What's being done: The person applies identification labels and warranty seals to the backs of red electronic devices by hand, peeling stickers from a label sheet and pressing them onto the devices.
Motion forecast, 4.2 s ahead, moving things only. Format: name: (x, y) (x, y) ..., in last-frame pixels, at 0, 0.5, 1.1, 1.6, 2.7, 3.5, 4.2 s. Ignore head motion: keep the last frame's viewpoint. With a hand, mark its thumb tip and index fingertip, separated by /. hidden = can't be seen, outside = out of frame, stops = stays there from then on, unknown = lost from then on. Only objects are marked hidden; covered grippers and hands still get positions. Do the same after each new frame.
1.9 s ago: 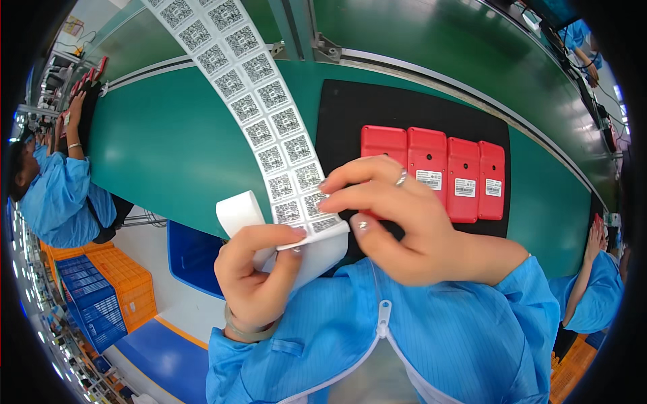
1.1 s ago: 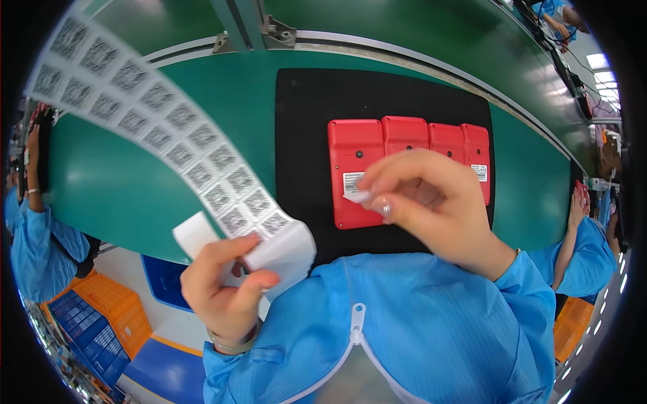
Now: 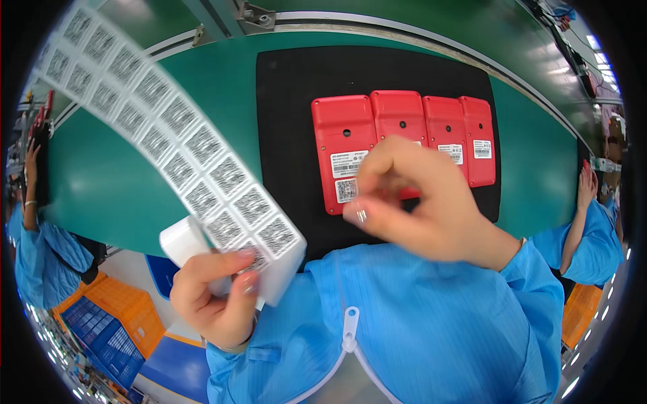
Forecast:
QR code label strip: (187, 151) (219, 213) (256, 230) (222, 204) (297, 224) (258, 175) (260, 174)
white warranty seal strip: (183, 240) (217, 290) (226, 256) (215, 234) (252, 264) (234, 234) (239, 222)
QR code sticker: hidden (327, 294) (411, 204) (398, 182) (407, 177) stops
QR code sticker: hidden hidden hidden hidden (361, 286) (453, 177) (439, 180)
left hand: (255, 285)/(227, 253) (294, 299)/(278, 290) (313, 279)/(274, 270) (285, 252)/(259, 245) (342, 298)/(291, 267) (297, 291)/(269, 235) (296, 253)/(276, 228)
right hand: (353, 212)/(361, 183) (345, 290)/(334, 283) (430, 218)/(437, 209) (408, 178)/(413, 182) (379, 300)/(391, 286) (461, 180)/(459, 178) (447, 180)/(449, 186)

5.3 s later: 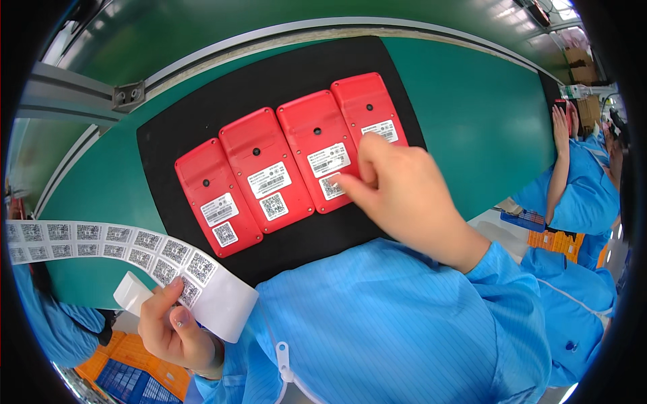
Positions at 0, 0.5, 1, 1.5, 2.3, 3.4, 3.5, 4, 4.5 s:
QR code label strip: (139, 248) (109, 233) (103, 254) (117, 258) (109, 276) (84, 295) stops
white warranty seal strip: (132, 294) (131, 289) (162, 314) (128, 302) (85, 328) (184, 314) (180, 321) (178, 318) (195, 300)
QR code sticker: hidden hidden (232, 301) (314, 264) (376, 162) stops
holographic warranty seal: hidden hidden hidden hidden hidden hidden hidden (164, 310) (174, 292)
left hand: (173, 310)/(173, 285) (202, 300)/(171, 288) (224, 317)/(209, 313) (168, 301)/(162, 294) (93, 314)/(81, 302) (221, 341)/(234, 338) (227, 340)/(235, 337) (171, 308)/(157, 298) (195, 287)/(186, 280)
right hand: (350, 178)/(366, 177) (310, 260)/(282, 243) (262, 296)/(233, 296) (333, 253)/(340, 247) (381, 157)/(386, 159) (233, 341)/(174, 288) (195, 339)/(170, 311) (185, 315)/(171, 300) (197, 286)/(187, 276)

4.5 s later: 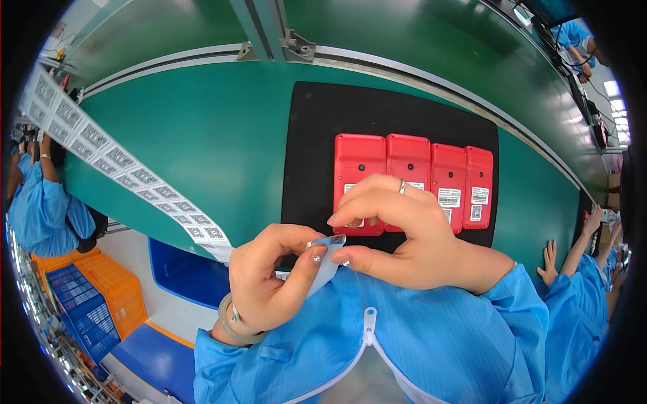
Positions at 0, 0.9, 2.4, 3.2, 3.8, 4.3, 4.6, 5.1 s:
white warranty seal strip: (323, 259) (312, 243) (358, 246) (348, 236) (356, 241) (385, 252) (395, 255) (377, 244)
holographic warranty seal: (329, 242) (359, 151) stops
holographic warranty seal: hidden hidden (412, 143) (403, 153) (405, 151) (410, 150) stops
holographic warranty seal: hidden hidden hidden hidden hidden (381, 234) (402, 229) (448, 155)
left hand: (317, 248)/(314, 237) (304, 230)/(298, 224) (352, 233)/(344, 232) (344, 223)/(333, 221) (348, 231)/(342, 223) (372, 246)/(375, 222) (377, 243)/(378, 236) (370, 234)/(363, 233)
right hand: (344, 246)/(344, 233) (370, 147)/(375, 148) (428, 155)/(426, 149) (419, 147)/(417, 150) (426, 146)/(441, 140) (399, 239)/(400, 225) (413, 240)/(415, 223) (457, 170)/(457, 160)

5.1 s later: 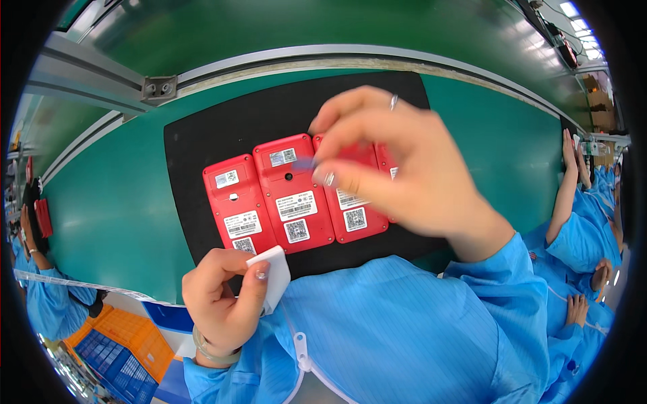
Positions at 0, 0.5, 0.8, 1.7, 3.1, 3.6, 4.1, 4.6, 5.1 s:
white warranty seal strip: (274, 275) (268, 275) (267, 276) (241, 263) (234, 277) (230, 271) (230, 273) (211, 285) (188, 306)
holographic warranty seal: (304, 164) (342, 148) (341, 150) (352, 146) stops
left hand: (263, 266)/(255, 267) (253, 258)/(246, 262) (252, 261)/(245, 266) (231, 261)/(229, 250) (213, 250)/(208, 248) (201, 240)/(199, 241) (202, 241)/(200, 240) (183, 256)/(180, 255) (159, 286)/(161, 283)
right hand: (333, 174)/(333, 157) (353, 138)/(353, 138) (352, 139)/(351, 137) (254, 264)/(255, 255) (408, 122)/(409, 120) (400, 128)/(399, 130) (401, 131)/(403, 128) (354, 119)/(362, 66) (203, 249)/(169, 194)

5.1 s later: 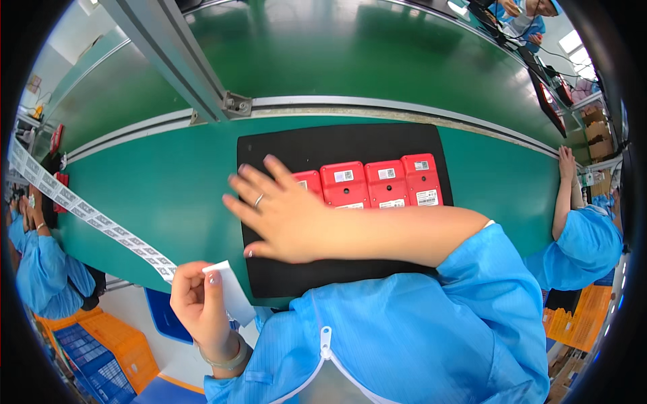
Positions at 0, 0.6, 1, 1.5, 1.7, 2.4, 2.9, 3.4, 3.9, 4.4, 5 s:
white warranty seal strip: (231, 292) hidden hidden hidden hidden (300, 169) (266, 209) (261, 209) (274, 180) hidden hidden
black mat with four red devices: (346, 207) (417, 191) (493, 187) (563, 190) stops
left hand: (207, 269)/(208, 268) (202, 256)/(202, 254) (214, 239)/(210, 236) (275, 228)/(270, 218) (267, 229)/(255, 208) (292, 195)/(299, 205) (296, 169)/(305, 176) (288, 172)/(297, 179) (283, 174)/(288, 181) (281, 180)/(293, 184) (273, 189)/(288, 190)
right hand: (249, 249)/(229, 195) (324, 225)/(323, 194) (463, 189)/(464, 172) (362, 200)/(357, 177) (280, 244)/(276, 229) (310, 175)/(304, 164) (556, 369)/(583, 350) unknown

